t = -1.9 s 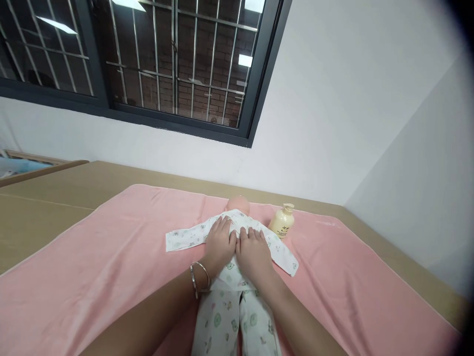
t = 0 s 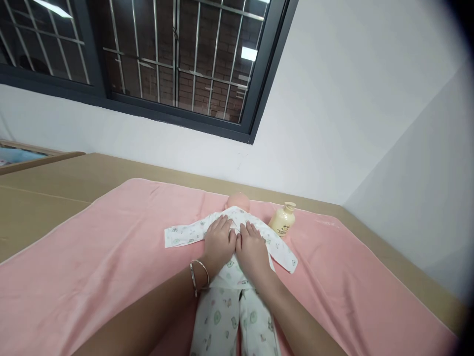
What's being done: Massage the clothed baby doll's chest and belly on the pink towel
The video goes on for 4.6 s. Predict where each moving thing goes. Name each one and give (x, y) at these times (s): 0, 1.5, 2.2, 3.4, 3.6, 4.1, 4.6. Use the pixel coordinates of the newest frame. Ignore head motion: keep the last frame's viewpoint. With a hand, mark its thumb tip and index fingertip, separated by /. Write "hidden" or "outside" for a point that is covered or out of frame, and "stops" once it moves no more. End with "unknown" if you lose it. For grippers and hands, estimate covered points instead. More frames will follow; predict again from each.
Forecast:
baby doll in white printed pajamas: (234, 255) (236, 250) (241, 245) stops
left hand: (231, 230)/(234, 221) (231, 275)/(238, 257) (232, 275)/(235, 269) (235, 276)/(231, 289) stops
right hand: (241, 234)/(241, 223) (246, 264)/(239, 242) (256, 281)/(249, 281) (250, 286)/(253, 303) stops

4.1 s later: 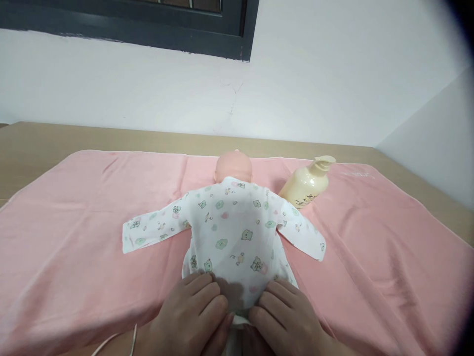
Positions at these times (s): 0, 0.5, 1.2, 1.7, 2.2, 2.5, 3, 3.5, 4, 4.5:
baby doll in white printed pajamas: (236, 247) (235, 247) (235, 248) (235, 249) (235, 249) (235, 251) (232, 257) (239, 271) stops
left hand: (225, 307)/(219, 333) (225, 307)/(219, 334) (226, 310)/(220, 332) (231, 307)/(245, 256) (233, 309)/(251, 275) (234, 308)/(251, 279) (232, 317)/(242, 317) (237, 327)/outside (285, 133)/(298, 155) (279, 140)/(309, 163)
right hand: (256, 311)/(260, 331) (256, 309)/(258, 329) (256, 313)/(258, 330) (257, 307)/(253, 249) (254, 309)/(244, 266) (257, 308)/(247, 257) (255, 317)/(242, 292) outside (325, 160)/(319, 144) (309, 163)/(318, 180)

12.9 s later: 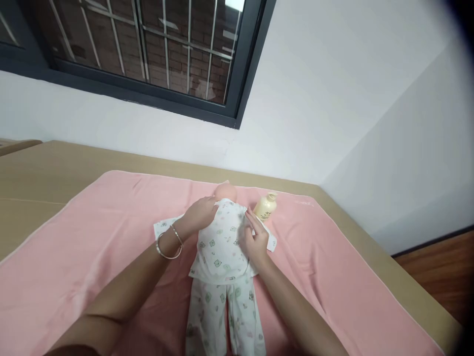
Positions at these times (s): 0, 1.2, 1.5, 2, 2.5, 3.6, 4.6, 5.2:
baby doll in white printed pajamas: (224, 247) (225, 238) (226, 237) (226, 237) (227, 237) (228, 229) (229, 207) (229, 212)
right hand: (248, 228)/(243, 214) (238, 210)/(235, 207) (238, 209)/(235, 206) (238, 209)/(235, 205) (238, 209)/(235, 205) (240, 250)/(237, 250) (240, 218)/(240, 219) (238, 231)/(237, 221)

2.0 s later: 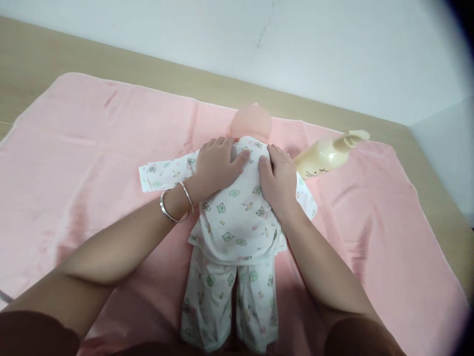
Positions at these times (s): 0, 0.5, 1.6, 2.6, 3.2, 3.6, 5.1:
baby doll in white printed pajamas: (238, 210) (239, 209) (242, 205) (249, 191) stops
left hand: (247, 151)/(238, 144) (247, 150)/(238, 144) (238, 211)/(232, 222) unknown
right hand: (265, 156)/(260, 147) (265, 156)/(260, 147) (258, 221)/(253, 223) (271, 180)/(271, 184) (263, 204)/(264, 188) (265, 200)/(273, 183) (268, 202)/(275, 184)

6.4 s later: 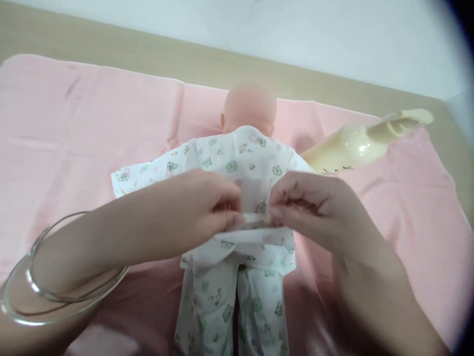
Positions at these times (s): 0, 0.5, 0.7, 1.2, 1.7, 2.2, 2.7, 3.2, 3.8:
left hand: (239, 217)/(227, 225) (241, 189)/(240, 201) (242, 181)/(235, 191) (246, 179)/(237, 187) (244, 182)/(239, 190) (241, 177)/(239, 190) (240, 179)/(238, 192) stops
right hand: (270, 214)/(269, 214) (276, 185)/(263, 194) (270, 178)/(265, 189) (267, 164)/(270, 188) (268, 167)/(266, 185) (266, 165)/(267, 188) (264, 168)/(271, 192) stops

